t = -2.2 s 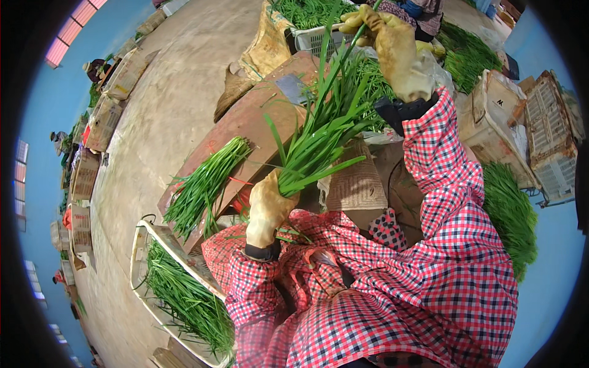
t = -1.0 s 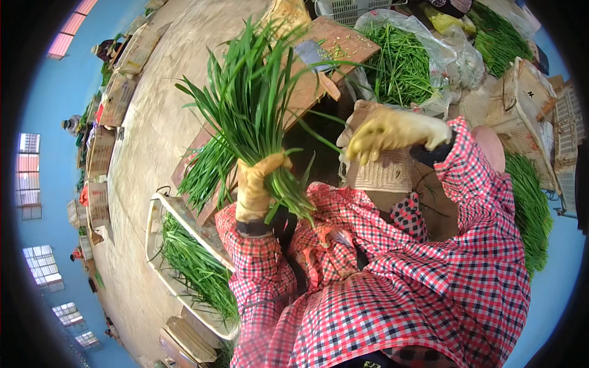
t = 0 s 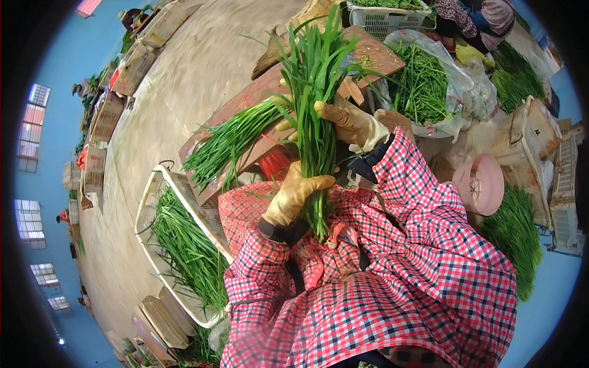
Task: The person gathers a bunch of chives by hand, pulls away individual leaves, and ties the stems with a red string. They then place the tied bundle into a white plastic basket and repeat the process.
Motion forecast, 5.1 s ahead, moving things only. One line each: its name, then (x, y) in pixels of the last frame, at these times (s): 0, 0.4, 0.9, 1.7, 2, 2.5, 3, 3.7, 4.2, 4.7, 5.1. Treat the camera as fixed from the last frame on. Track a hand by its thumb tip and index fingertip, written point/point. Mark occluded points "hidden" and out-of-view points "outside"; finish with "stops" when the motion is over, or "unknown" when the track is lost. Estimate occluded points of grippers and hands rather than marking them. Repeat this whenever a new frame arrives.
bunch of green chives: (315, 124) (318, 127) (360, 113) (371, 116) (331, 85) (227, 137) (233, 149) (240, 155) (243, 159) (248, 155) (241, 150)
single chive stalk: hidden hidden hidden hidden hidden hidden hidden hidden (298, 136) (354, 98) hidden
left hand: (334, 181)/(335, 172) (334, 178)/(337, 167) (333, 166)/(325, 150) (340, 165)/(331, 134) (333, 151)/(293, 97) (237, 141)/(235, 129) (232, 134)/(234, 119) (216, 138)/(224, 132) (208, 140)/(221, 139) (195, 143)/(205, 144) (199, 136)/(210, 139)
right hand: (322, 99)/(289, 95) (309, 116)/(289, 103) (349, 131)/(326, 90) (372, 106)/(354, 90) (304, 87)/(297, 89) (216, 154)/(203, 115) (258, 130)/(265, 103) (266, 130)/(267, 125) (281, 103)/(277, 104) (421, 66)/(406, 64) (359, 78)/(351, 54)

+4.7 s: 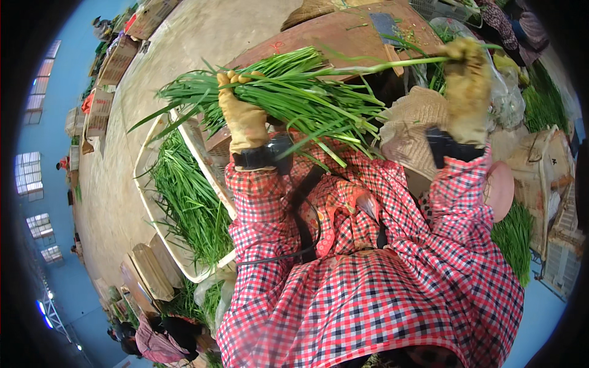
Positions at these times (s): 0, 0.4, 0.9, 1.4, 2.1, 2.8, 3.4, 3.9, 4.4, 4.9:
bunch of green chives: (274, 99) (267, 92) (266, 98) (274, 96) (277, 113) (268, 97) (264, 97) (262, 97) (268, 93) (292, 77)
left hand: (216, 77)/(227, 80) (222, 71)/(234, 74) (230, 70)/(245, 75) (214, 78)/(222, 81) (242, 74)/(253, 76) (210, 69)/(219, 73) (203, 68)/(210, 72) (201, 70)/(209, 73) (213, 67)/(219, 71) (235, 53)/(241, 56)
right hand: (481, 54)/(465, 47) (419, 43)/(413, 19) (307, 51)/(305, 54) (482, 31)/(470, 20) (344, 85)/(332, 81) (468, 82)/(461, 61) (428, 95)/(410, 70) (440, 99)/(422, 78) (350, 113)/(335, 106) (418, 112)/(397, 100)

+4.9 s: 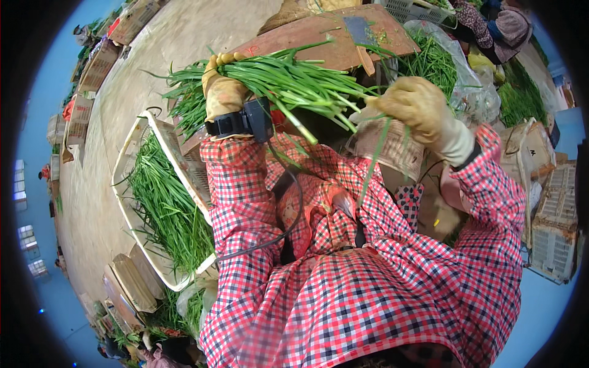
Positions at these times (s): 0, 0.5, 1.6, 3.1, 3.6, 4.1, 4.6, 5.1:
bunch of green chives: (267, 78) (262, 77) (262, 77) (249, 93) (249, 92) (249, 100) (239, 92) (245, 97)
left hand: (212, 55)/(217, 59) (204, 62)/(209, 63) (211, 63)/(212, 63) (185, 64)/(195, 65) (193, 59)/(203, 63) (193, 67)/(203, 68) (176, 76)/(182, 81) (178, 66)/(191, 69)
right hand: (391, 108)/(370, 96) (355, 100)/(342, 58) (347, 91)/(329, 77) (340, 71)/(335, 65) (326, 86)/(300, 78) (325, 88)/(312, 75) (435, 84)/(431, 76) (291, 83)/(286, 62)

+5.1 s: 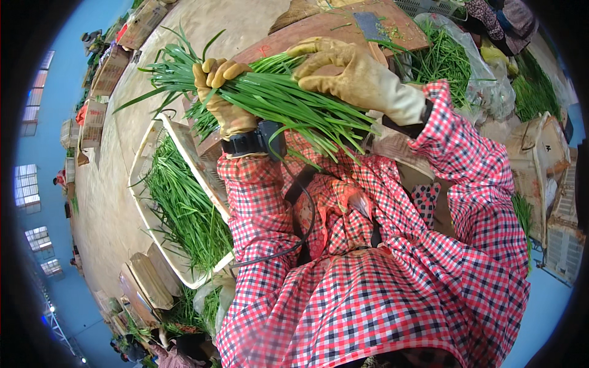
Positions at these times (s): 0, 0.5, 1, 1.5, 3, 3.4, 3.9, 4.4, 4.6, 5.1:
bunch of green chives: (258, 97) (249, 106) (250, 121) (254, 127) (251, 123) (247, 139) (245, 151) (248, 139) (250, 127) (262, 115)
single chive leaf: hidden hidden hidden hidden hidden hidden (266, 113) (330, 57) (374, 76) hidden
left hand: (188, 69)/(201, 72) (175, 88)/(185, 95) (174, 107)/(184, 110) (185, 110)/(192, 112) (192, 110)/(195, 112) (180, 123)/(185, 122) (162, 141)/(167, 145) (166, 126)/(174, 135) (167, 117)/(175, 128) (197, 82)/(202, 86)
right hand: (302, 82)/(296, 61) (402, 78)/(403, 61) (320, 100)/(311, 99) (328, 121)/(322, 113) (316, 136)/(317, 119) (332, 169)/(326, 158) (292, 109)/(290, 106) (360, 68)/(343, 72) (413, 62)/(398, 61) (356, 95)/(344, 54)

